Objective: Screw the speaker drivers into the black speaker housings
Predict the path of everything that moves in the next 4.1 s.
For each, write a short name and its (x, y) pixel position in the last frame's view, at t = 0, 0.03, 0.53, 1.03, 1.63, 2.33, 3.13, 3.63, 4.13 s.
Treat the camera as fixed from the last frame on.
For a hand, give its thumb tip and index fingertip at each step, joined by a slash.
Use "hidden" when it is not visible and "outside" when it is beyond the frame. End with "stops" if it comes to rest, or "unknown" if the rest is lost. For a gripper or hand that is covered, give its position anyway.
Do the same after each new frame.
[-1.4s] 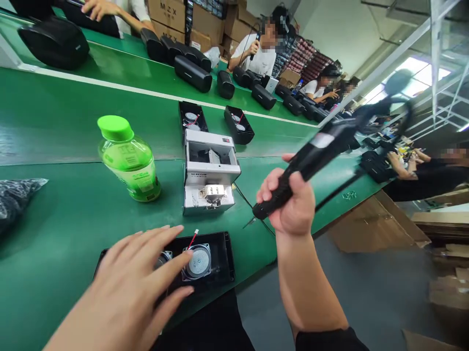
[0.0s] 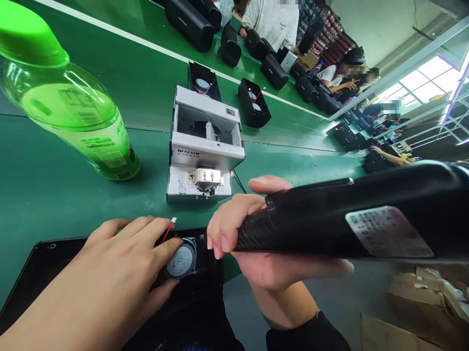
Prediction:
black electric screwdriver: (344, 216) (342, 213) (321, 208) (308, 221) (273, 223) (349, 102) (307, 324) (278, 343) hidden
black speaker housing with two drivers: (121, 285) (121, 285) (120, 283) (122, 279) (131, 270) (140, 267) (129, 268) (130, 270) (134, 274)
left hand: (158, 264)/(176, 251) (157, 265)/(176, 251) (160, 265)/(176, 251) (162, 267)/(175, 255) (166, 269)/(179, 248) (170, 273)/(182, 247) stops

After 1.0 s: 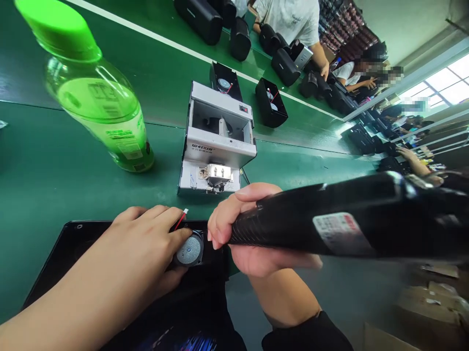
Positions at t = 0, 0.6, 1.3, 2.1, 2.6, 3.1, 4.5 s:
black electric screwdriver: (322, 218) (286, 219) (374, 102) (318, 314) (290, 328) outside (365, 80)
black speaker housing with two drivers: (136, 265) (143, 257) (151, 255) (142, 255) (142, 257) (146, 261) (141, 266)
left hand: (171, 257)/(183, 247) (174, 259)/(187, 241) (178, 263)/(190, 240) (180, 261)/(188, 243) (180, 262)/(188, 244) (180, 262)/(187, 247) (181, 318)/(202, 289)
right hand: (311, 269)/(226, 199) (283, 262)/(228, 192) unknown

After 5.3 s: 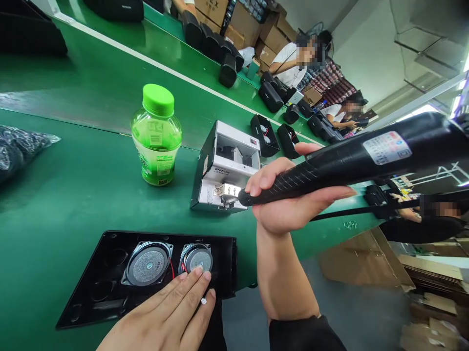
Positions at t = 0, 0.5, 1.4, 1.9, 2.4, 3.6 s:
black electric screwdriver: (348, 162) (344, 160) (266, 231) (236, 232) hidden hidden
black speaker housing with two drivers: (155, 275) (156, 274) (155, 271) (157, 271) (154, 269) (163, 270)
left hand: (194, 319)/(213, 295) (191, 319)/(212, 296) (199, 323)/(212, 295) (200, 322)/(213, 291) (166, 286)/(179, 261) (151, 269)/(166, 255)
right hand: (364, 179)/(297, 148) (358, 176)/(294, 145) (314, 277)/(221, 198) (267, 267)/(199, 201) unknown

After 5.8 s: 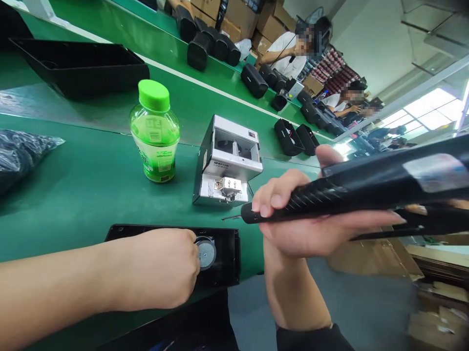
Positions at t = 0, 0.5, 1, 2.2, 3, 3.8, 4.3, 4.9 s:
black electric screwdriver: (359, 187) (374, 243) (382, 229) hidden (216, 333) hidden hidden (179, 283)
black speaker housing with two drivers: (174, 258) (174, 262) (168, 260) (167, 262) (159, 262) stops
left hand: (182, 277)/(169, 282) (181, 271)/(171, 281) (180, 275)/(170, 281) (140, 260)/(167, 222) (141, 290)/(140, 237) (144, 294)/(139, 237) (146, 291)/(140, 236) (140, 288)/(141, 239)

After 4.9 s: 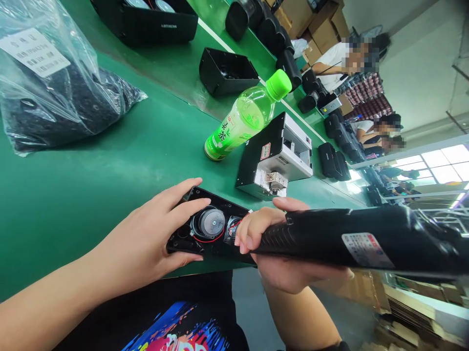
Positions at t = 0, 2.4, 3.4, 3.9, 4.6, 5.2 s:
black electric screwdriver: (337, 239) outside (354, 242) (420, 277) (440, 273) (439, 189)
black speaker housing with two drivers: (216, 226) (227, 230) (223, 224) (233, 230) (228, 229) (314, 231)
left hand: (194, 243)/(207, 203) (202, 230)/(205, 243) (164, 226)/(187, 206) (205, 223)/(219, 210) (212, 231)/(213, 238) (302, 140)/(306, 133)
right hand: (370, 282)/(285, 202) outside/(465, 258) (371, 288)/(310, 204) outside/(400, 237) outside/(421, 241) (461, 210)/(381, 161)

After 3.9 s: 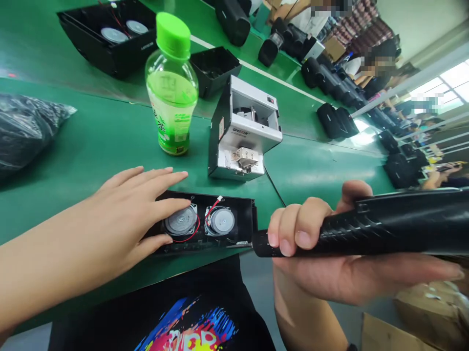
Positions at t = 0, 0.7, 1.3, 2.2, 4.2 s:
black electric screwdriver: (377, 230) (409, 218) (401, 105) hidden (308, 131)
black speaker housing with two drivers: (192, 224) (197, 223) (224, 210) (190, 221) (190, 222)
left hand: (168, 224)/(186, 206) (186, 229)/(190, 235) (242, 101)/(251, 92) (164, 220)/(181, 217) (173, 221)/(186, 221)

